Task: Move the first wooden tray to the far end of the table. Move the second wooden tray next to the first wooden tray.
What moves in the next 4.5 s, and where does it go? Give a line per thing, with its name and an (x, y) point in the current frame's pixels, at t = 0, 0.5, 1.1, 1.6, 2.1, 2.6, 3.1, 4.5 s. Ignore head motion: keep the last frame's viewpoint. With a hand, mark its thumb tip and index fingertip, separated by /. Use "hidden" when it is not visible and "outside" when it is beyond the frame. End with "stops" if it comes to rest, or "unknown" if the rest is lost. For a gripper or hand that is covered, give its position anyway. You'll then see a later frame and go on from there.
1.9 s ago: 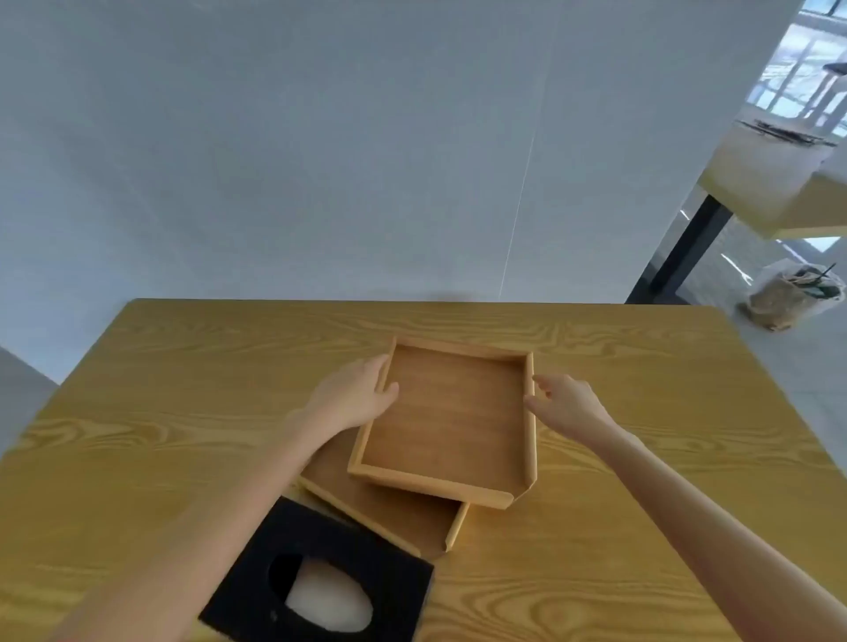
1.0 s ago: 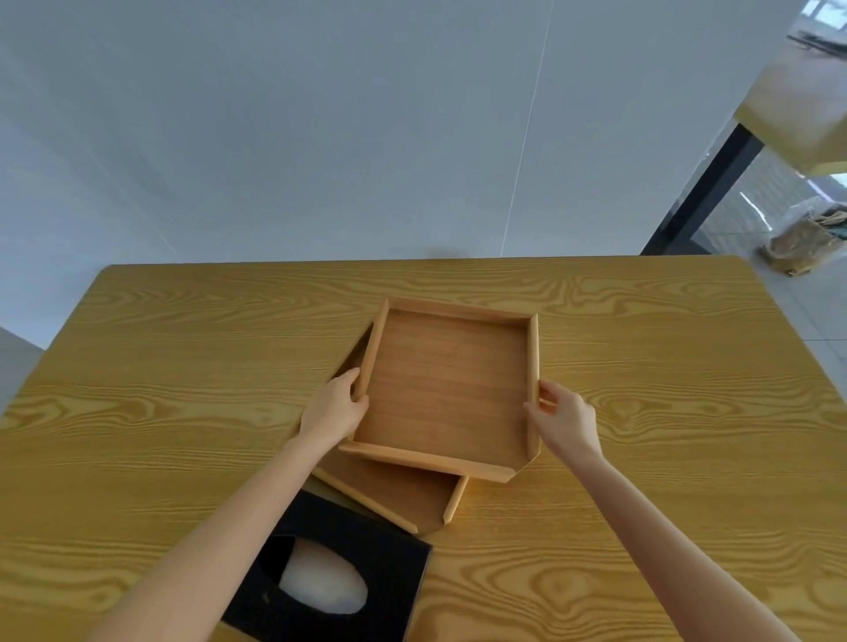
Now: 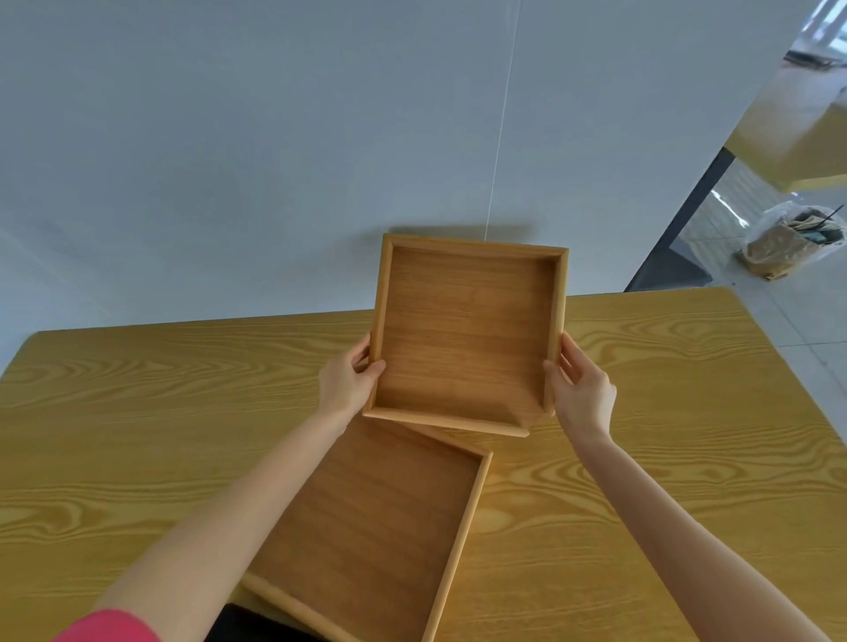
square wooden tray: (467, 332) (471, 328) (485, 337) (448, 352) (418, 374) (409, 374) stops
square wooden tray: (371, 522) (371, 522) (371, 522) (371, 522) (371, 522) (371, 522) (371, 522) (326, 558)
left hand: (387, 363)/(366, 330) (390, 356)/(371, 324) (400, 361)/(386, 326) (364, 375)/(351, 343) (337, 394)/(328, 365) (330, 408)/(323, 374) (368, 435)/(343, 388) (254, 512)/(231, 474)
right hand: (550, 362)/(564, 332) (552, 360)/(568, 331) (558, 381)/(575, 352) (523, 392)/(536, 363) (492, 390)/(502, 364) (474, 389)/(484, 353) (462, 435)/(451, 393) (405, 541)/(435, 502)

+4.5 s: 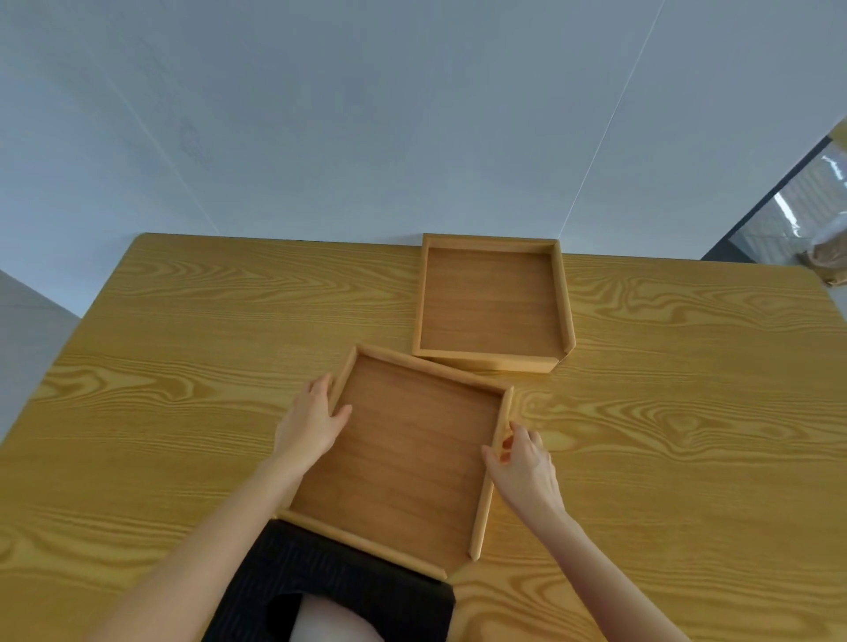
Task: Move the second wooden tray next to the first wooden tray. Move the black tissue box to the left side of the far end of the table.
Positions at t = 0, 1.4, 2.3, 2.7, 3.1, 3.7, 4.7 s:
square wooden tray: (402, 454) (275, 382) (274, 387) (279, 386) (291, 358) (333, 297) (339, 294)
left hand: (350, 402)/(327, 369) (187, 363)/(186, 340) (227, 432)/(236, 390) (238, 457)/(260, 435) (263, 423)/(284, 407) (301, 349)/(320, 338) (307, 380)/(315, 342)
right hand: (485, 442)/(509, 418) (360, 365)/(358, 367) (294, 428)/(306, 384) (290, 460)/(288, 446) (322, 421)/(317, 409) (360, 351)/(354, 345) (356, 381)/(355, 342)

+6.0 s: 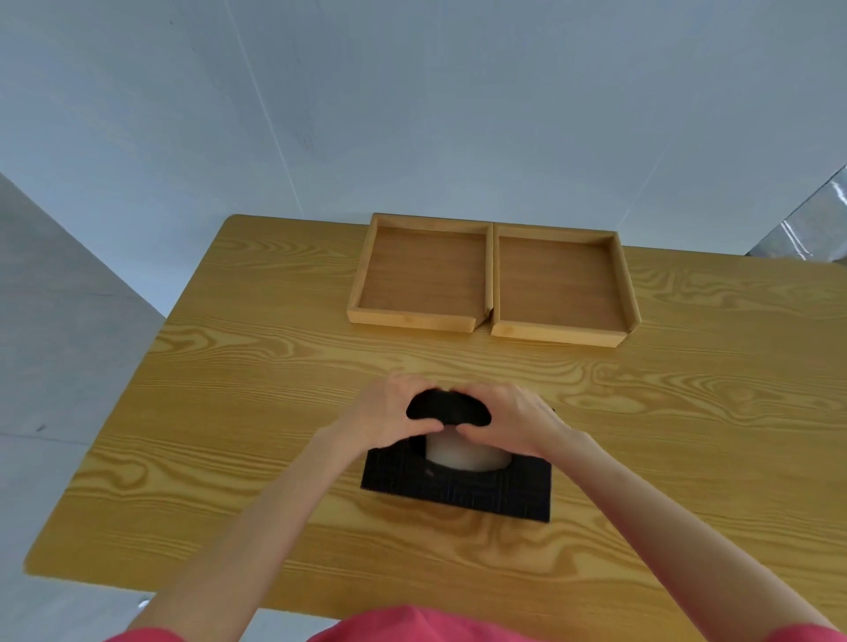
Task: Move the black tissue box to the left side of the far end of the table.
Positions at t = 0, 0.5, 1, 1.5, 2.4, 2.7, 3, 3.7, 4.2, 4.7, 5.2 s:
black tissue box: (458, 453) (457, 414) (460, 407) (445, 404) (319, 290) (297, 278) (296, 284) (294, 285) (289, 265) (280, 240) (277, 236)
left hand: (446, 421)/(443, 384) (444, 375)/(434, 338) (407, 389)/(380, 375) (383, 391)/(367, 385) (227, 259)/(224, 256) (211, 240)/(212, 240) (217, 246)/(220, 246) (234, 272)/(227, 257) (234, 251)/(228, 242) (230, 244)/(220, 215) (229, 235)/(221, 204)
right hand: (455, 420)/(443, 386) (454, 375)/(452, 342) (523, 399)/(535, 388) (501, 399)/(503, 395) (344, 267)/(353, 267) (306, 253)/(326, 255) (303, 256)/(321, 251) (310, 295)/(309, 256) (307, 272)/(305, 237) (298, 249)/(296, 216) (291, 243)/(289, 209)

